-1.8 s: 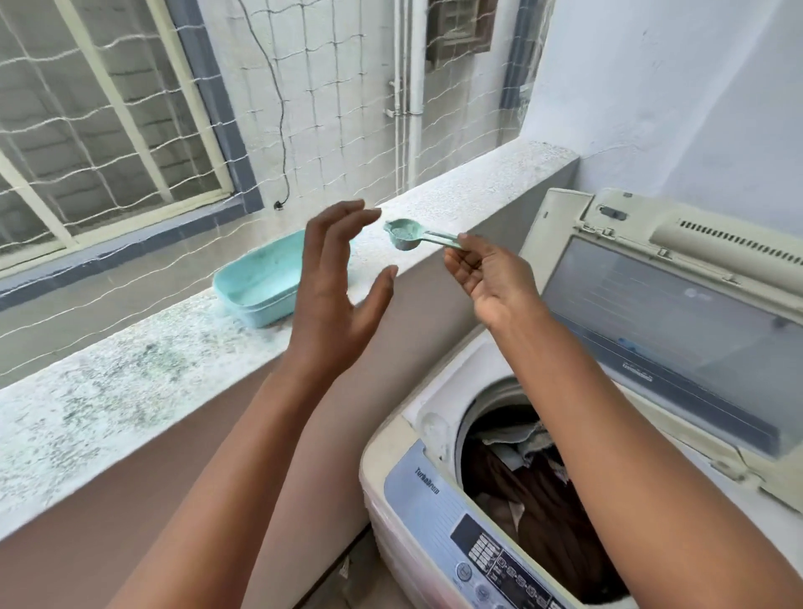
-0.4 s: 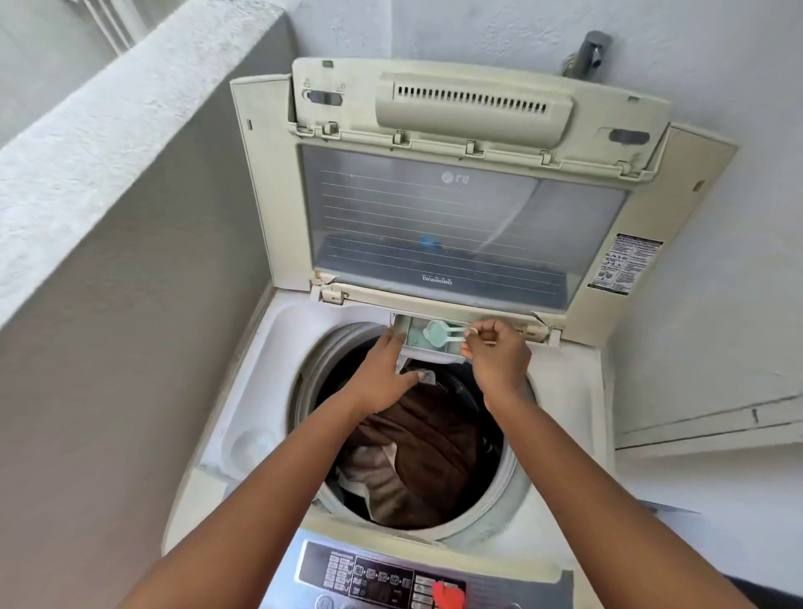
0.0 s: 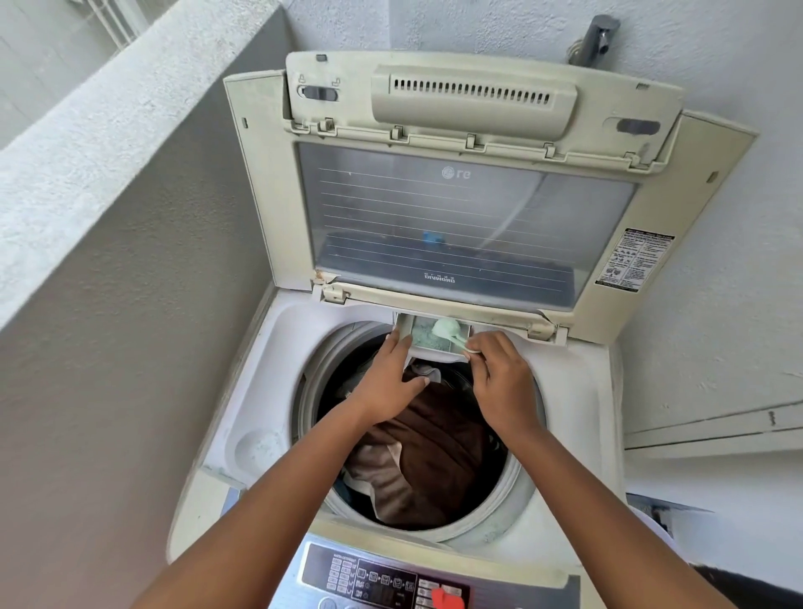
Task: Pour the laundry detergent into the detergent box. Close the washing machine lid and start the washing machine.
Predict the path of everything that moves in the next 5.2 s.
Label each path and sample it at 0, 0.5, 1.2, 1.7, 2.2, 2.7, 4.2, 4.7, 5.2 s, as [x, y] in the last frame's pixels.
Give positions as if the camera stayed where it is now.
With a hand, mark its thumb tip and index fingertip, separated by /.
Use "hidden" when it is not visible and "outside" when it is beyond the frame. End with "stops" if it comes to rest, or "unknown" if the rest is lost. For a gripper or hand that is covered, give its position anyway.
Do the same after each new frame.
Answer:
small mint-green detergent scoop: [452, 333] [462, 325] [206, 302] outside outside outside hidden hidden hidden
washing machine detergent drawer: [430, 338] [433, 340] [426, 374] [426, 374] [426, 374] [426, 374] hidden hidden hidden
left hand: [426, 375]/[409, 330] [428, 379]/[411, 333] [236, 406]/[200, 354] outside outside [277, 399]/[268, 366] [390, 318]/[398, 293] [400, 321]/[403, 301] [444, 233]/[430, 200]
right hand: [478, 352]/[470, 347] [485, 347]/[484, 344] [264, 309]/[270, 307] outside outside [336, 346]/[333, 316] [485, 338]/[478, 300] [484, 324]/[471, 310] [466, 205]/[486, 175]

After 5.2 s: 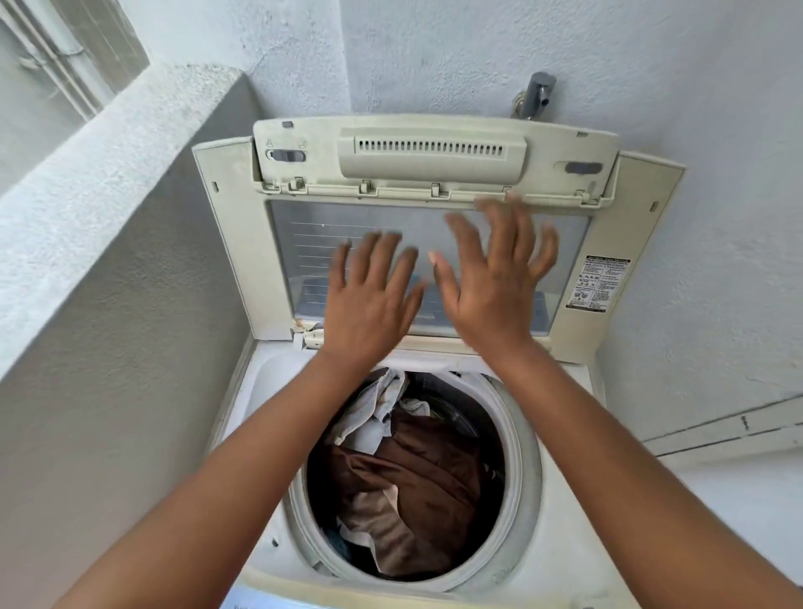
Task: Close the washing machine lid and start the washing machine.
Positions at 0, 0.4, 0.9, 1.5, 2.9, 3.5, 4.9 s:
washing machine lid with window: [430, 239] [427, 234] [423, 248] [418, 313] [409, 458] stops
left hand: [419, 276]/[403, 246] [425, 94]/[392, 85] [411, 114]/[380, 156] [395, 214]/[349, 277] outside/[368, 569] outside/[384, 568] [390, 600]/[395, 570]
right hand: [438, 249]/[453, 220] [450, 104]/[469, 116] [442, 135]/[473, 142] [433, 255]/[472, 257] outside/[433, 560] outside outside

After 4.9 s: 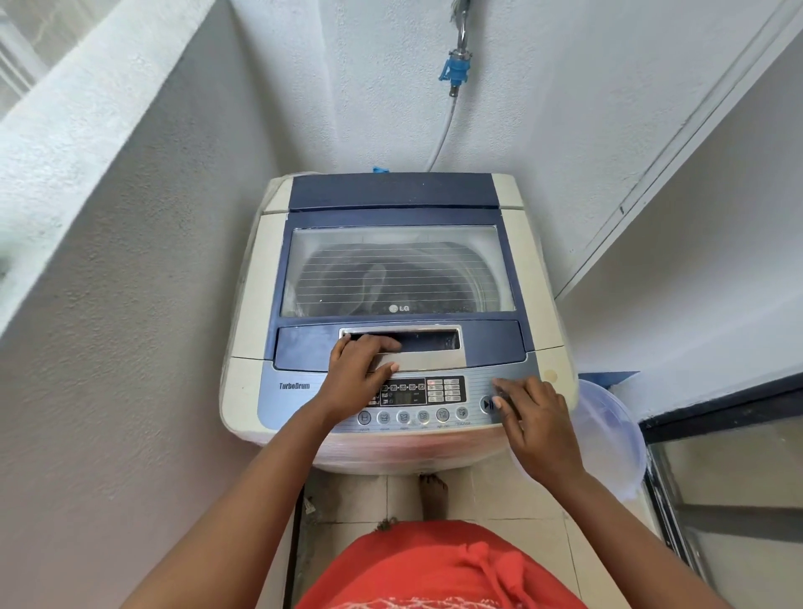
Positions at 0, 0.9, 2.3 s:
left hand: [395, 361]/[397, 348] [364, 345]/[415, 365] [370, 348]/[414, 368]
right hand: [501, 398]/[498, 384] [448, 347]/[412, 355] [441, 351]/[411, 358]

